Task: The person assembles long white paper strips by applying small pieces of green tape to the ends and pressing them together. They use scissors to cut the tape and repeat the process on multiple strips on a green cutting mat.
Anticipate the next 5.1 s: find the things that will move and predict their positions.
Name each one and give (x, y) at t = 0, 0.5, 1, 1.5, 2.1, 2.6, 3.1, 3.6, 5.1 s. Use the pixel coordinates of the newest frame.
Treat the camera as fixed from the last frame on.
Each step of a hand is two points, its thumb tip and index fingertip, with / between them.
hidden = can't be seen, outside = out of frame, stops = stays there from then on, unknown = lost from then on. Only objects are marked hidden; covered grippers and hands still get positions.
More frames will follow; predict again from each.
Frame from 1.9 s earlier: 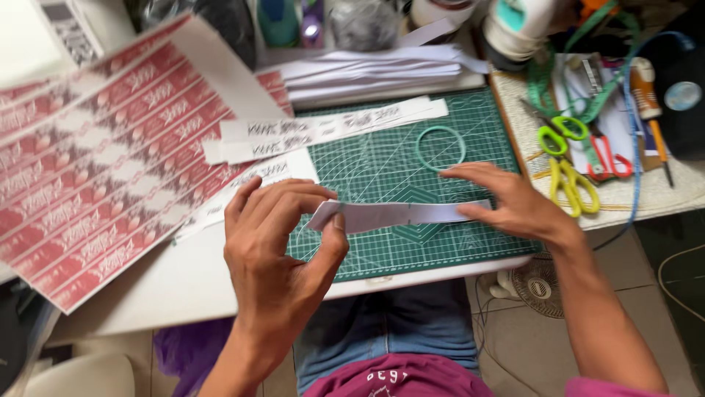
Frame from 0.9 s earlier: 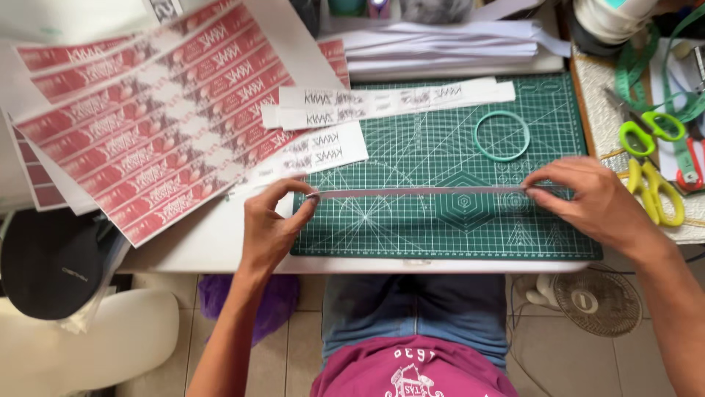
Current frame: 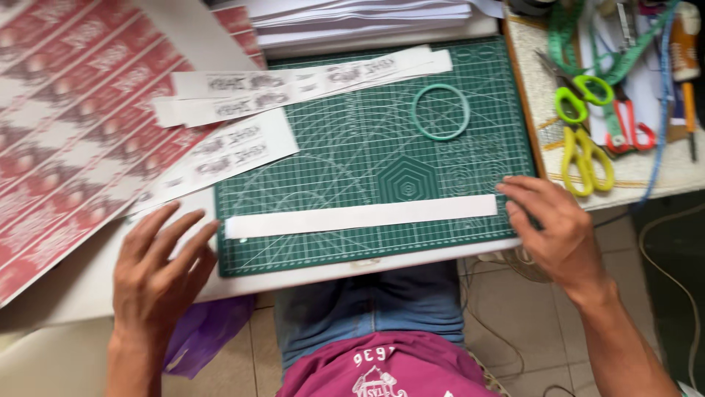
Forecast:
left hand: (209, 247)/(217, 222) (485, 265)/(473, 213) (490, 269)/(469, 209) (488, 273)/(470, 209) (486, 269)/(471, 206) (486, 269)/(470, 208) (485, 267)/(472, 207) stops
right hand: (506, 205)/(501, 187) (500, 206)/(488, 184) (498, 210)/(485, 182) (497, 206)/(485, 187) (497, 209)/(483, 189) (495, 205)/(484, 193) (501, 203)/(488, 185) (503, 230)/(483, 204) (487, 215)/(488, 205)

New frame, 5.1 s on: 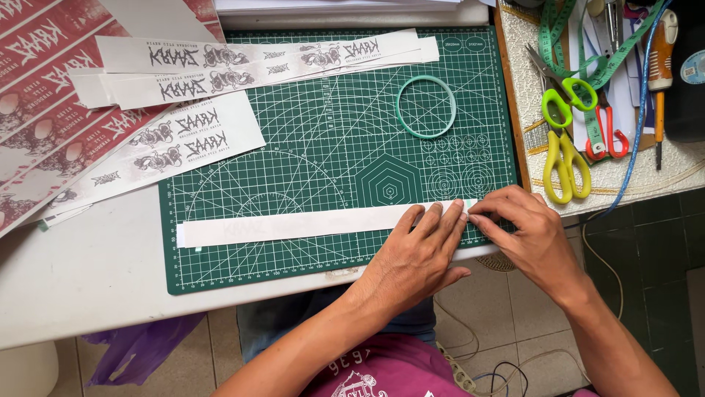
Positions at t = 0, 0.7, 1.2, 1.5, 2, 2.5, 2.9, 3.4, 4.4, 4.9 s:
white strip with green tape pieces: (327, 222) (327, 222) (327, 223) (328, 224) (330, 223) (344, 222) (342, 225) stops
left hand: (469, 273)/(461, 211) (470, 278)/(461, 211) (469, 276)/(459, 214) (466, 274)/(459, 214) (467, 277)/(462, 214) (456, 276)/(451, 221) (358, 288)/(338, 233) (364, 307)/(337, 232) (365, 304)/(339, 233) (362, 301)/(334, 238)
right hand: (474, 221)/(475, 210) (472, 213)/(475, 201) (481, 241)/(474, 219) (477, 252)/(471, 224) (481, 245)/(475, 211) (486, 231)/(475, 207) (435, 218)/(428, 199) (373, 231)/(354, 206) (374, 222)/(352, 198) (368, 260)/(341, 235)

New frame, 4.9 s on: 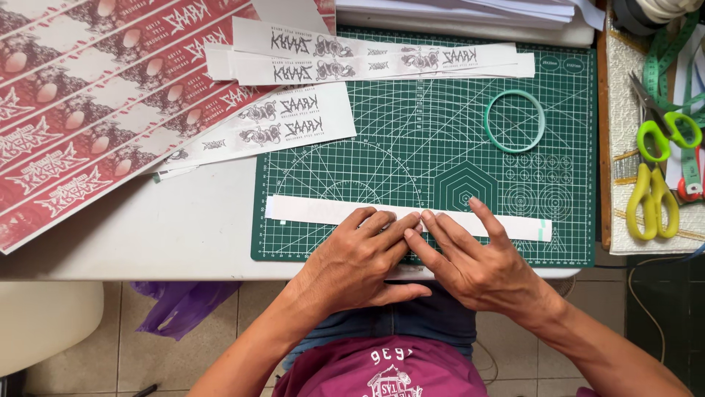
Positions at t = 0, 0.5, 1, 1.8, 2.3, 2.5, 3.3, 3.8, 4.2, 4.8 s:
left hand: (426, 293)/(405, 230) (428, 296)/(413, 226) (428, 299)/(413, 224) (425, 328)/(407, 223) (428, 322)/(407, 222) (427, 317)/(408, 223) (324, 277)/(281, 205) (321, 272)/(281, 207) (324, 266)/(284, 203) (323, 280)/(276, 207)
right hand: (431, 257)/(412, 228) (447, 262)/(426, 240) (428, 246)/(430, 233) (428, 229)/(430, 220) (435, 265)/(429, 230) (442, 257)/(431, 228) (360, 206)/(350, 184) (318, 205)/(299, 182) (314, 205)/(294, 186) (316, 213)/(282, 181)

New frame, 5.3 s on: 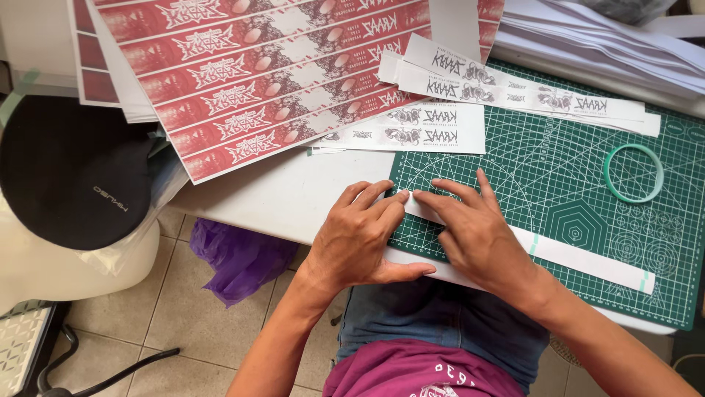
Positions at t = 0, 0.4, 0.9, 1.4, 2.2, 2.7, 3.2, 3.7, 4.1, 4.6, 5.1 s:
right hand: (443, 232)/(419, 194) (438, 231)/(413, 204) (439, 243)/(417, 213) (440, 240)/(419, 210) (438, 242)/(414, 216) (417, 234)/(419, 209) (411, 220)/(419, 206) (416, 215)/(420, 207) (414, 209)/(418, 200) (430, 239)/(415, 208) (430, 241)/(413, 210)

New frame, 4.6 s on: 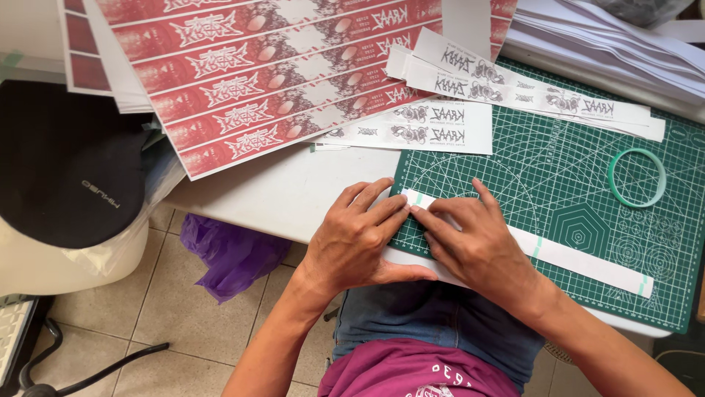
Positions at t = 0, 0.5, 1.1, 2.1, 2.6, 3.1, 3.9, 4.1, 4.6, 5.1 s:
white strip with green tape pieces: (524, 241) (535, 245) (544, 251) (544, 255) (542, 253) (545, 258) (595, 313) (613, 304) (542, 263) (351, 224)
left hand: (431, 278)/(404, 205) (428, 273)/(401, 210) (417, 285)/(402, 208) (403, 267)/(406, 198) (416, 269)/(414, 193) (437, 266)/(440, 197) (474, 275)/(484, 252) (477, 272)/(481, 257) (408, 264)/(399, 254) (247, 254)/(241, 232)
right hand: (432, 240)/(418, 208) (432, 242)/(415, 209) (508, 262)/(502, 238) (620, 311)/(641, 300) (602, 307)/(620, 281) (595, 313)/(617, 280) (697, 350)/outside outside (612, 245)/(620, 214) (462, 165)/(456, 129)

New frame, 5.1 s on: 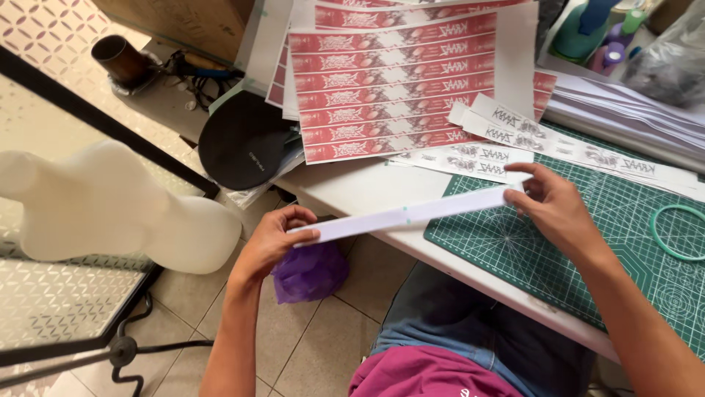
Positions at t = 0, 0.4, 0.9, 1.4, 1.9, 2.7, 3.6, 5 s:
white strip with green tape pieces: (403, 216) (412, 198) (414, 198) (419, 192) (416, 190) (416, 190) (410, 192) (416, 189)
white paper strip with black print: (565, 149) (565, 149) (565, 149) (565, 149) (570, 152) (573, 139) (587, 277) (553, 280)
left hand: (324, 229)/(322, 216) (318, 181)/(308, 173) (334, 210)/(324, 193) (373, 225)/(358, 185) (379, 221)/(364, 171) (374, 221)/(364, 173) (443, 234)/(433, 191) (485, 302)/(479, 242)
right hand: (500, 190)/(499, 165) (504, 194)/(511, 169) (533, 238)/(540, 212) (502, 249)/(507, 215) (617, 157)/(624, 134) (635, 139)/(639, 135) (673, 318)/(668, 304) (697, 379)/(691, 350)

